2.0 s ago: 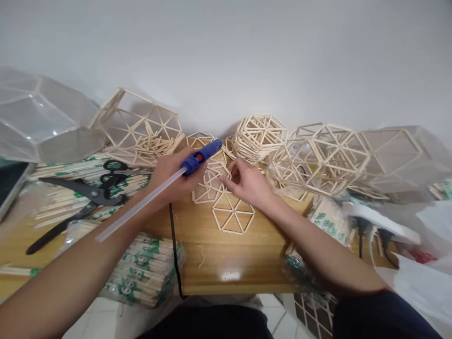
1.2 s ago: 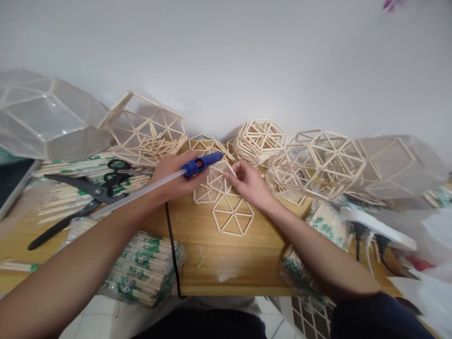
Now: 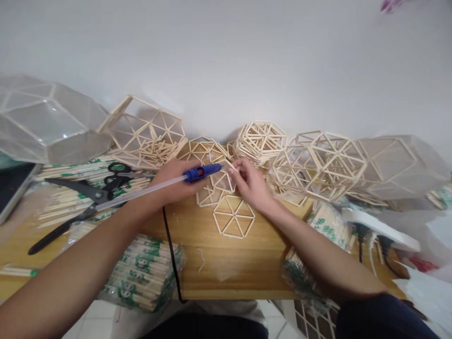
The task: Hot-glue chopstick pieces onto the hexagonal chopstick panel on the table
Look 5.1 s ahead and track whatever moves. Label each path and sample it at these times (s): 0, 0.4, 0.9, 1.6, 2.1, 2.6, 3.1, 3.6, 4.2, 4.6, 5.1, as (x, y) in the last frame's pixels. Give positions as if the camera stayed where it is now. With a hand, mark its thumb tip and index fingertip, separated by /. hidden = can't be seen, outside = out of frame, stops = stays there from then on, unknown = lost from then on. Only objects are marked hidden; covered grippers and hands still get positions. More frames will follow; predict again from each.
blue hot glue gun: (202, 172) (201, 173) (201, 172) (201, 172) (202, 172) (198, 168) (197, 162) (196, 165) (201, 173) stops
small angled chopstick piece: (230, 165) (230, 164) (229, 164) (229, 165) (235, 165) (231, 165) (228, 169) (230, 169) (227, 172) stops
left hand: (205, 178)/(201, 179) (205, 179)/(201, 179) (204, 179)/(200, 180) (205, 180)/(198, 181) (203, 178)/(194, 179) (203, 174)/(191, 176) (202, 166)/(194, 165) (204, 169)/(191, 176) (205, 175)/(194, 183) (206, 178)/(197, 184) (204, 176)/(200, 181)
right hand: (227, 169)/(231, 171) (226, 170)/(231, 172) (226, 170)/(231, 172) (225, 171)/(231, 173) (229, 167)/(236, 170) (224, 170)/(233, 169) (222, 183)/(218, 170) (225, 184)/(219, 169) (218, 178)/(221, 177) (213, 181)/(221, 181) (215, 180)/(218, 180)

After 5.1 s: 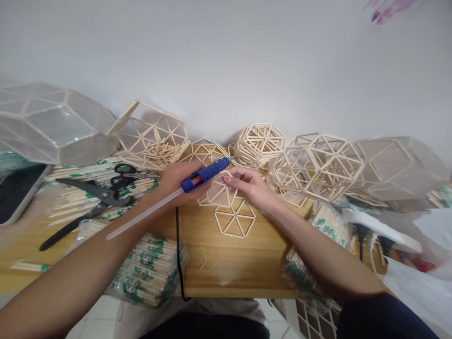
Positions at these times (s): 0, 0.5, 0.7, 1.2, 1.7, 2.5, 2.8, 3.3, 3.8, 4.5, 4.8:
small angled chopstick piece: (229, 174) (228, 174) (228, 174) (229, 174) (227, 173) (233, 165) (232, 166) (232, 166) (231, 167) (231, 167) (237, 163)
left hand: (207, 177)/(202, 181) (206, 176)/(203, 181) (207, 177)/(203, 182) (207, 177)/(204, 181) (204, 170)/(201, 173) (207, 179)/(196, 179) (206, 181)/(196, 180) (207, 181)/(196, 180) (207, 181)/(195, 180) (207, 181)/(196, 181) (203, 176)/(193, 177)
right hand: (217, 180)/(220, 180) (216, 182)/(220, 182) (216, 181)/(220, 181) (217, 180)/(219, 179) (218, 183)/(220, 181) (226, 170)/(233, 169) (225, 171)/(232, 170) (225, 172)/(233, 171) (226, 173)/(233, 173) (225, 173)/(232, 173) (229, 168)/(239, 168)

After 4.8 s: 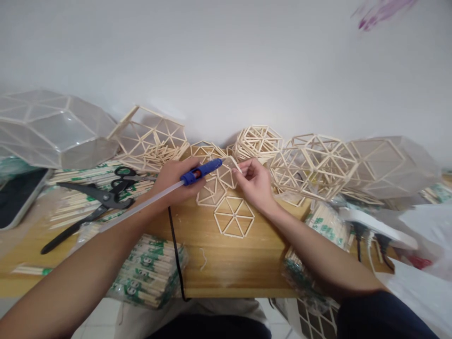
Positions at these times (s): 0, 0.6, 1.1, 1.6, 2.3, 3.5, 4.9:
small angled chopstick piece: (235, 165) (230, 170) (228, 171) (228, 171) (231, 166) stops
left hand: (202, 177)/(192, 179) (207, 169)/(201, 172) (208, 176)/(199, 182) (208, 174)/(196, 181) (204, 177)/(194, 179) (205, 181)/(194, 182) (203, 181)/(193, 181)
right hand: (227, 170)/(237, 169) (221, 177)/(221, 171) (216, 178)/(222, 179) (217, 177)/(221, 177) (222, 173)/(225, 172) (223, 172)/(225, 177) (224, 171)/(231, 177)

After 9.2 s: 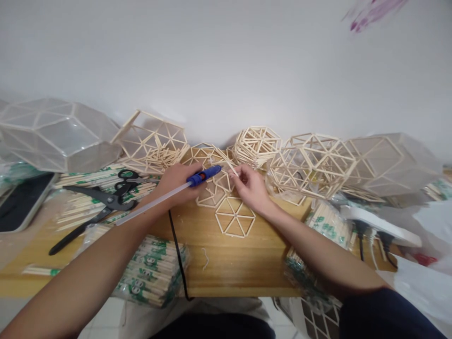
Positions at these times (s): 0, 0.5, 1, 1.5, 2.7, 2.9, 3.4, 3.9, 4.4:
right hand: (227, 174)/(231, 178) (226, 175)/(232, 179) (226, 175)/(231, 179) (226, 176)/(229, 179) (228, 174)/(233, 178) (230, 170)/(235, 176) (230, 169)/(234, 175) (230, 175)/(232, 175) (228, 177)/(225, 168)

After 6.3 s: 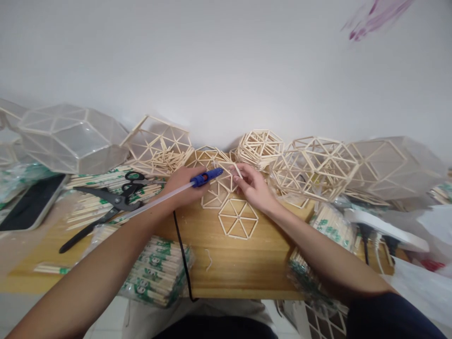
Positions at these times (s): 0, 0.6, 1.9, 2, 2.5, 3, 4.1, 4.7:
small angled chopstick piece: (237, 170) (240, 171) (239, 171) (239, 171) (239, 171) (240, 171) (234, 184) (235, 178)
left hand: (209, 184)/(204, 185) (208, 184)/(202, 185) (208, 185)/(203, 186) (208, 186)/(203, 186) (208, 185)/(204, 187) (208, 186)/(203, 186) (212, 175)/(205, 172) (209, 182)/(206, 173)
right hand: (230, 177)/(227, 171) (228, 176)/(232, 172) (229, 176)/(233, 171) (229, 176)/(233, 171) (228, 177)/(233, 171) (231, 175)/(234, 171) (228, 194)/(228, 190) (231, 189)/(230, 182)

